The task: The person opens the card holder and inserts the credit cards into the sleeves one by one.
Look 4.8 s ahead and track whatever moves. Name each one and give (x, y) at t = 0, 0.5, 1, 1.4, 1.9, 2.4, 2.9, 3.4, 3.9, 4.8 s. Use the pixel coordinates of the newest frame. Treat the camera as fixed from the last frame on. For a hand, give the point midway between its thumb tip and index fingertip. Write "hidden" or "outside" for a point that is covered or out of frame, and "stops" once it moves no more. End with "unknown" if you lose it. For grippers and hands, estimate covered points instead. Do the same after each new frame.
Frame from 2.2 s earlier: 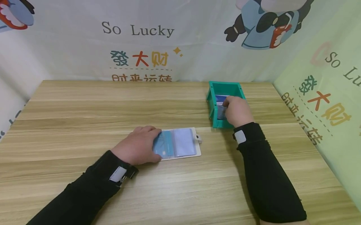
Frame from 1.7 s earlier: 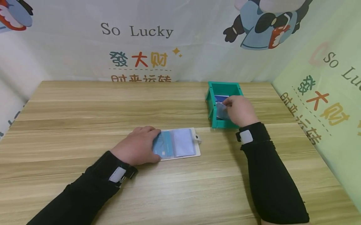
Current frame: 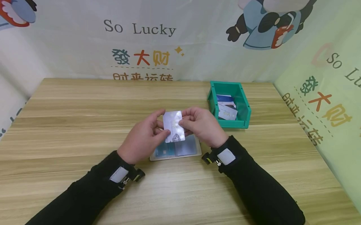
pale lavender credit card: (174, 126) (168, 132) (167, 138) (168, 140) (168, 141) (170, 140) (173, 140) (176, 141) (179, 141) (183, 140)
left hand: (165, 120) (161, 124) (161, 130) (162, 130) (162, 132) (163, 131) (166, 131) (169, 137) (172, 140) (176, 139)
right hand: (176, 118) (183, 125) (185, 129) stops

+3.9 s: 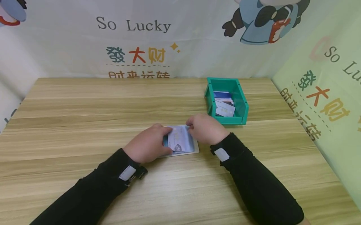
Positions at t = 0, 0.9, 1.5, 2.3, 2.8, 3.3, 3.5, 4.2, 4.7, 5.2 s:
left hand: (169, 138) (173, 137) (172, 137) (172, 135) (168, 132) (159, 130) (158, 134) (159, 136) (161, 136) (164, 137)
right hand: (183, 126) (183, 125) (182, 124) (179, 124) (178, 124) (178, 124) (176, 124) (172, 122) (169, 123) (164, 124)

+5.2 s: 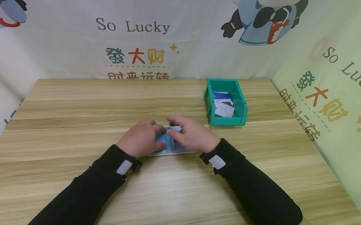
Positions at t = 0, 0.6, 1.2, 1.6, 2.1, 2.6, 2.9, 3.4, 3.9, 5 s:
pale lavender credit card: (170, 139) (161, 135) (156, 138) stops
pale lavender credit card: (225, 110) (225, 110) (225, 110) (225, 110) (221, 108) (218, 106) (218, 106) (218, 106) (218, 106) (223, 95)
left hand: (163, 137) (161, 138) (156, 136) stops
right hand: (163, 124) (162, 135) (164, 142) (164, 144) (203, 105) (214, 105) (214, 107) (215, 105) (217, 104) (220, 96)

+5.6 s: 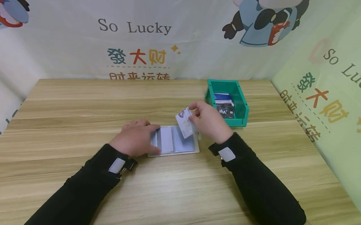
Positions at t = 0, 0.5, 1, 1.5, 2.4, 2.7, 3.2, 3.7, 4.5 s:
pale lavender credit card: (186, 123) (181, 133) (179, 135) (178, 135) (176, 137) (174, 136) (170, 138) (169, 138) (165, 139)
right hand: (185, 113) (178, 123) (178, 125) (177, 125) (175, 127) (174, 126) (172, 129) (170, 132) (167, 135)

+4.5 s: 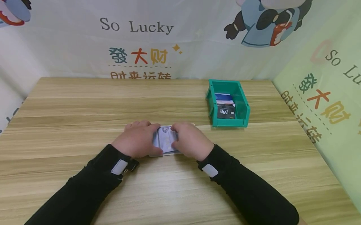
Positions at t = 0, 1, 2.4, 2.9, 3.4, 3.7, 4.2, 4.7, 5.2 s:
pale lavender credit card: (166, 139) (163, 139) (160, 140) (159, 139) (157, 138) hidden hidden hidden hidden
left hand: (159, 137) (158, 138) (157, 130) (157, 130) (155, 125) (161, 127) (165, 129) (166, 133) (165, 136)
right hand: (168, 134) (166, 135) (164, 137) (175, 131) (179, 135) (177, 136) (173, 137) stops

